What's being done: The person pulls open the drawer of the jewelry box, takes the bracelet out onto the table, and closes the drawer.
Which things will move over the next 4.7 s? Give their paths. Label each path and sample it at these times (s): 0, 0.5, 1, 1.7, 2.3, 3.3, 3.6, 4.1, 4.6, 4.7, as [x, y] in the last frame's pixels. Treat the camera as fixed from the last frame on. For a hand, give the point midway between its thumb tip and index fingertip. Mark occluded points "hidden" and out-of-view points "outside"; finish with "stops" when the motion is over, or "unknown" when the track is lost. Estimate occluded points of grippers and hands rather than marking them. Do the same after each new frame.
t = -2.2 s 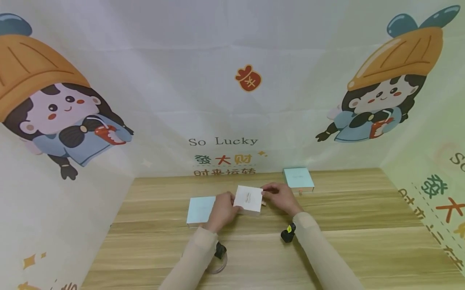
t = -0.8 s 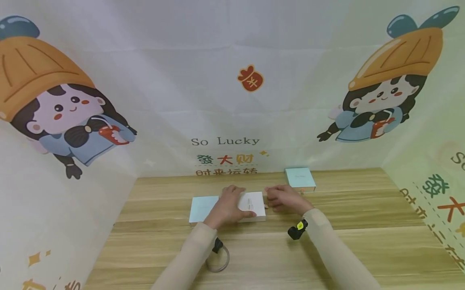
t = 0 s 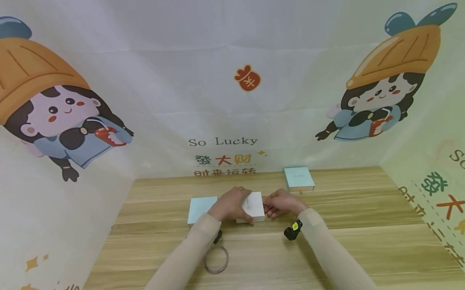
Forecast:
right hand: [256, 200] [257, 201] [258, 202] [262, 201] [267, 202] [275, 202] [277, 202] [279, 201] stops

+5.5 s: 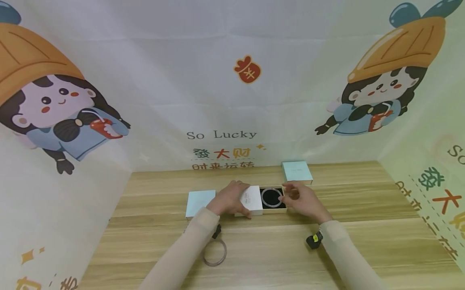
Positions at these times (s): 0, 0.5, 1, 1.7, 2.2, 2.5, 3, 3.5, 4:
pale purple bangle bracelet: [272, 197] [272, 198] [271, 198] [270, 197] [270, 196] [270, 196] [270, 195] [272, 195] [269, 209]
right hand: [273, 188] [262, 192] [257, 195] [256, 194] [255, 195] [255, 195] [255, 194] [258, 194] [254, 203]

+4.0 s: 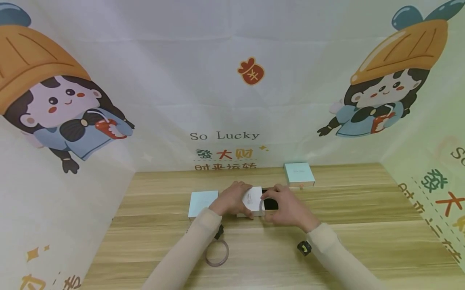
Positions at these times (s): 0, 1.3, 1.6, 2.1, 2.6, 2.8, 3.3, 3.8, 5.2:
pale purple bangle bracelet: [271, 209] [258, 250] stops
right hand: [257, 204] [246, 245] [246, 245] [244, 244] [250, 233] [252, 223] [260, 197] [280, 177] [279, 196]

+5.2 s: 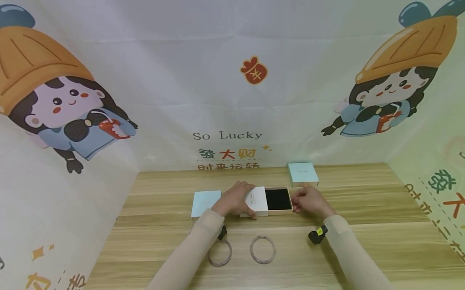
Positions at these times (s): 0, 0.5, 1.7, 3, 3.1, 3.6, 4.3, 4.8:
right hand: [282, 196] [281, 196] [275, 196] [263, 196] [262, 197] [259, 197] [261, 193] [256, 189]

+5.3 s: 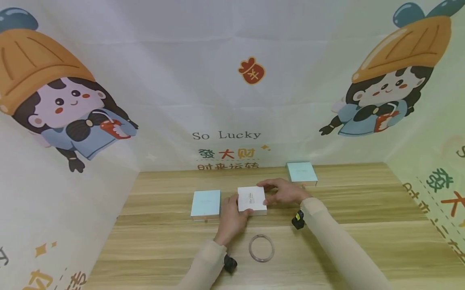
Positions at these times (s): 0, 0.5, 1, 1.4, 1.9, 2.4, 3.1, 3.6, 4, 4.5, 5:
left hand: [240, 199] [239, 198] [237, 193] [235, 189] [236, 185] [237, 185] [252, 172] [274, 163] [280, 162] [282, 165] [282, 166]
right hand: [253, 191] [254, 191] [258, 194] [259, 199] [257, 201] [258, 201] [270, 185] [287, 174] [299, 173] [303, 175] [302, 176]

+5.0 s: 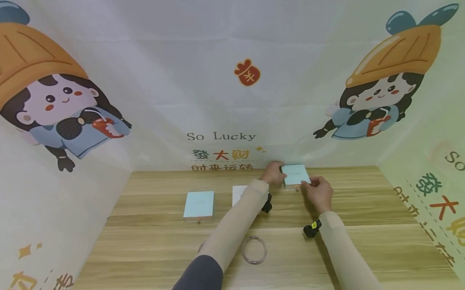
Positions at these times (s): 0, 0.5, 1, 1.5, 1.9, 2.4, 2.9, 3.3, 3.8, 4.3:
light blue jewelry box: [295, 176] [293, 177] [291, 181] [289, 186] [287, 191] [287, 196] stops
left hand: [276, 167] [273, 171] [269, 179] [266, 185] [268, 192] [270, 196] [269, 196] [273, 195] [281, 194] [280, 194]
right hand: [296, 178] [295, 179] [295, 180] [292, 180] [290, 181] [287, 183] [286, 184] [288, 182] [291, 189] [291, 195]

